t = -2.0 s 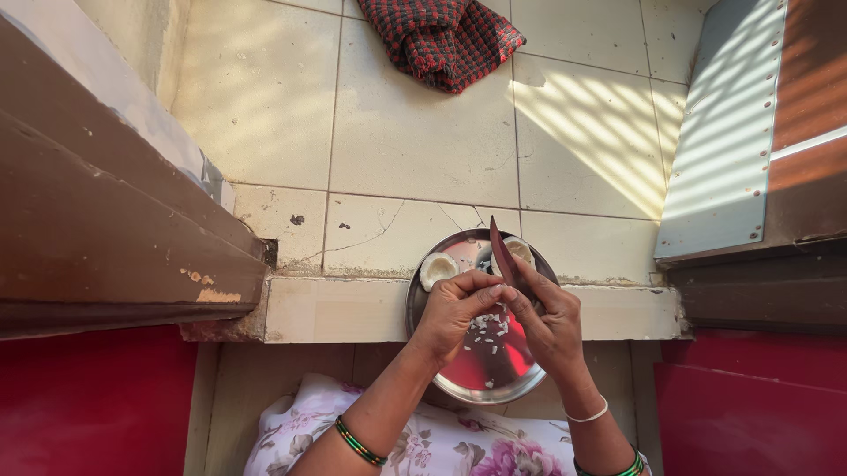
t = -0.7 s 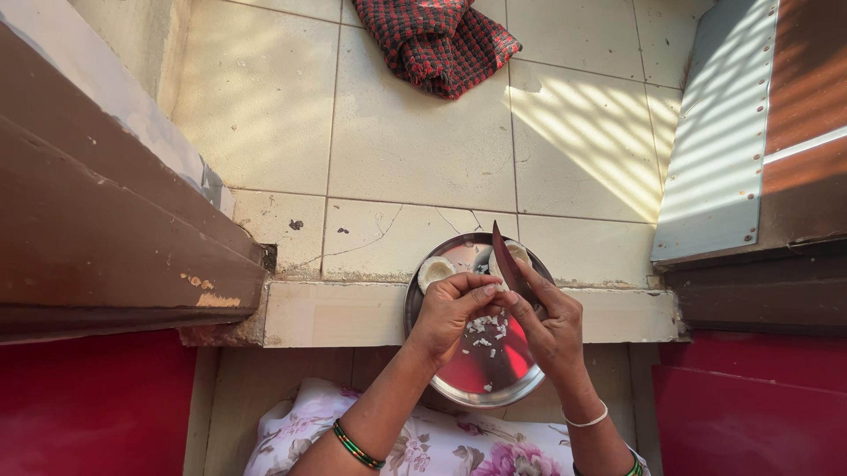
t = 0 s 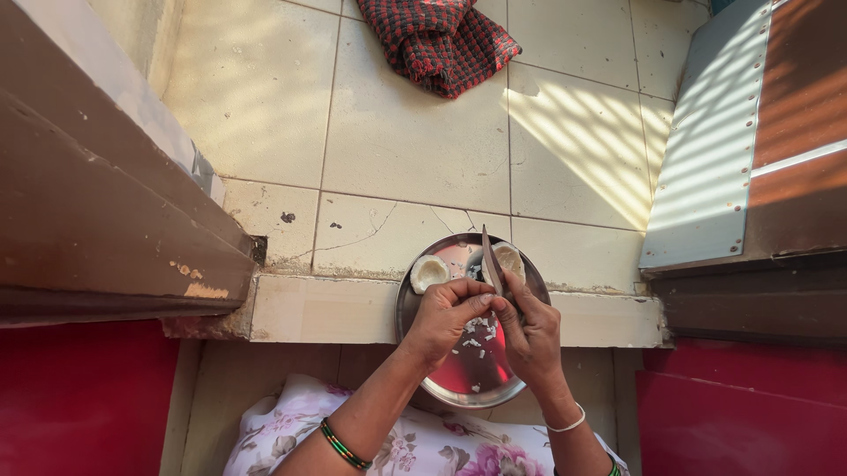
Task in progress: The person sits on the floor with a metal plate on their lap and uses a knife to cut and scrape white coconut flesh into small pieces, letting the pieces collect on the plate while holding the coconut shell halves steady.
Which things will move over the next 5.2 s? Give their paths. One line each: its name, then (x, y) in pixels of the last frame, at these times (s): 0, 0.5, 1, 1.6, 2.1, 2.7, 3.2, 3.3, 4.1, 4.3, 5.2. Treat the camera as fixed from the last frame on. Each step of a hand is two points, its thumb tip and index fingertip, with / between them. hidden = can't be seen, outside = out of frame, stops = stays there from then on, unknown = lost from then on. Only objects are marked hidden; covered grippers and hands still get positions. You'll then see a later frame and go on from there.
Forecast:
left hand: (488, 296)/(496, 293) (481, 297)/(489, 297) (470, 283)/(479, 279) (482, 291)/(490, 289) (482, 293)/(490, 292) (479, 293)/(489, 290) (474, 282)/(478, 278) (475, 283)/(480, 280) (484, 293)/(494, 290) (486, 296)/(495, 291) (486, 298)/(492, 298)
right hand: (495, 298)/(502, 268) (492, 301)/(497, 275) (511, 290)/(501, 268) (502, 293)/(506, 260) (488, 298)/(497, 265) (489, 298)/(491, 272) (500, 297)/(508, 264) (509, 289)/(511, 262) (493, 298)/(505, 261) stops

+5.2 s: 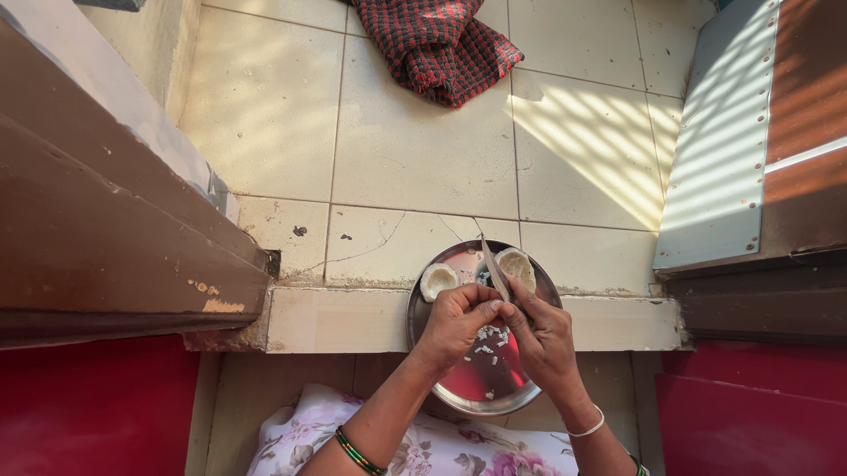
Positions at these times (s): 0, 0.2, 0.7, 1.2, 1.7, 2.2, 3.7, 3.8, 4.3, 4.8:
red-handled knife: (513, 308) (513, 309) (526, 312) (523, 303) (529, 296) (515, 298) (546, 302) (546, 302) (537, 305) (534, 305)
small coconut sliver: (499, 304) (498, 304) (489, 293) (496, 290) (499, 292) (501, 298) (482, 276) hidden hidden hidden
left hand: (499, 302)/(506, 302) (497, 299)/(504, 297) (480, 286)/(487, 287) (488, 287)/(494, 284) (492, 292)/(499, 291) (500, 297)/(506, 297) (480, 283)/(480, 278) (478, 289)/(472, 289) (492, 317)/(477, 304) (496, 307)/(485, 299)
right hand: (504, 305)/(509, 274) (501, 305)/(507, 280) (501, 303)/(515, 276) (512, 297)/(519, 268) (517, 301)/(522, 263) (503, 300)/(511, 265) (543, 292)/(542, 270) (534, 300)/(543, 272) (527, 301)/(533, 272) (529, 300)/(531, 273)

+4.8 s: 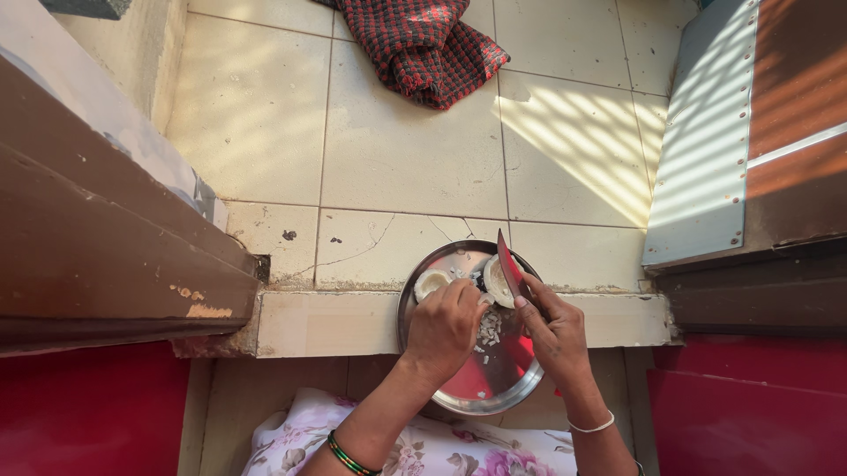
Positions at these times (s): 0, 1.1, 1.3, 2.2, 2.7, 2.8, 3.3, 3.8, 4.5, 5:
red-handled knife: (524, 304) (510, 297) (517, 293) (523, 294) (525, 288) (524, 284) (522, 293) (503, 293) (472, 314) (482, 317)
brown-skinned coconut piece: (484, 300) (480, 293) (485, 296) (485, 289) (486, 293) (485, 294) (491, 296) (482, 291) (464, 290) (460, 291)
left hand: (485, 307)/(475, 300) (490, 303)/(480, 260) (491, 305)/(485, 268) (488, 303)/(485, 271) (484, 295)/(488, 272) (488, 298)/(491, 272) (496, 306)/(497, 283) (477, 290)/(484, 273) (464, 264)/(480, 262) (434, 250)/(474, 270)
right hand: (518, 300)/(520, 273) (510, 292)/(507, 264) (518, 289)/(512, 268) (525, 282)/(514, 278) (477, 314)/(508, 265) (476, 311)/(510, 263) (478, 309)/(514, 273) (487, 305)/(495, 267) (472, 321)/(465, 326) (471, 321)/(480, 336)

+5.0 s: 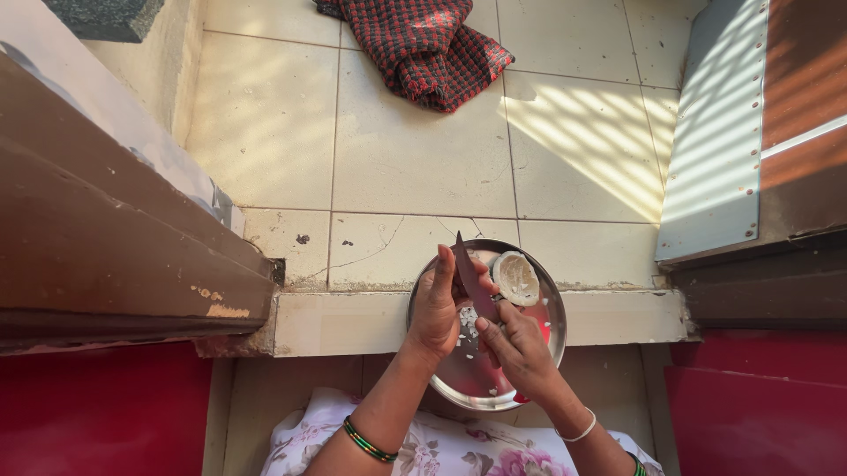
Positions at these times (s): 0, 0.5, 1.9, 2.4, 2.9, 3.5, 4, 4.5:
red-handled knife: (488, 315) (488, 320) (472, 319) (482, 327) (495, 308) (524, 287) (522, 301) (526, 298)
brown-skinned coconut piece: (464, 290) (466, 296) (451, 294) (459, 301) (473, 308) (497, 304) (499, 310) (495, 298)
left hand: (437, 250)/(479, 268) (458, 258)/(473, 282) (409, 252)/(477, 264) (439, 246)/(473, 279) (452, 252)/(493, 257) (498, 289)/(493, 292) (498, 284)/(498, 301) (485, 275)/(496, 293)
right hand: (478, 319)/(487, 333) (479, 323)/(487, 333) (469, 319)/(468, 336) (475, 330)/(486, 345) (477, 318)/(478, 311) (506, 297)/(505, 288) (502, 312)/(509, 298) (502, 303)/(505, 286)

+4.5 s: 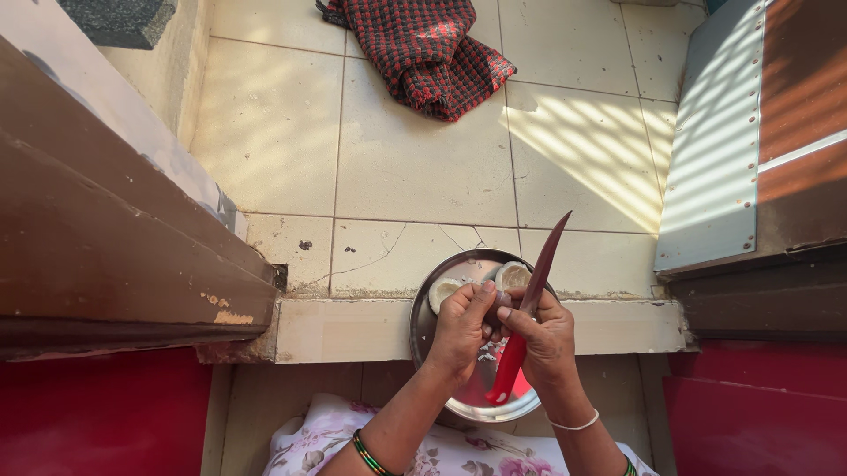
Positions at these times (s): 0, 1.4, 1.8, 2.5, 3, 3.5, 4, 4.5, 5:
red-handled knife: (528, 307) (524, 314) (523, 320) (496, 326) (495, 328) (539, 300) (527, 302) (521, 304) (519, 305)
brown-skinned coconut piece: (498, 307) (500, 317) (491, 316) (485, 312) (479, 309) (470, 290) (502, 301) (497, 298) (498, 305)
left hand: (488, 284)/(499, 302) (496, 287)/(506, 306) (488, 286)/(498, 304) (457, 294)/(492, 255) (455, 277)/(496, 288) (492, 281)/(473, 298) (496, 296)/(505, 291) (490, 288)/(502, 295) (495, 297)/(505, 302)
right hand: (505, 312)/(508, 294) (488, 347)/(500, 306) (488, 339)/(503, 312) (499, 303)/(481, 326) (501, 302)/(481, 323) (522, 287)/(526, 298) (504, 306)/(501, 293) (502, 310)/(512, 265) (502, 308)/(513, 270)

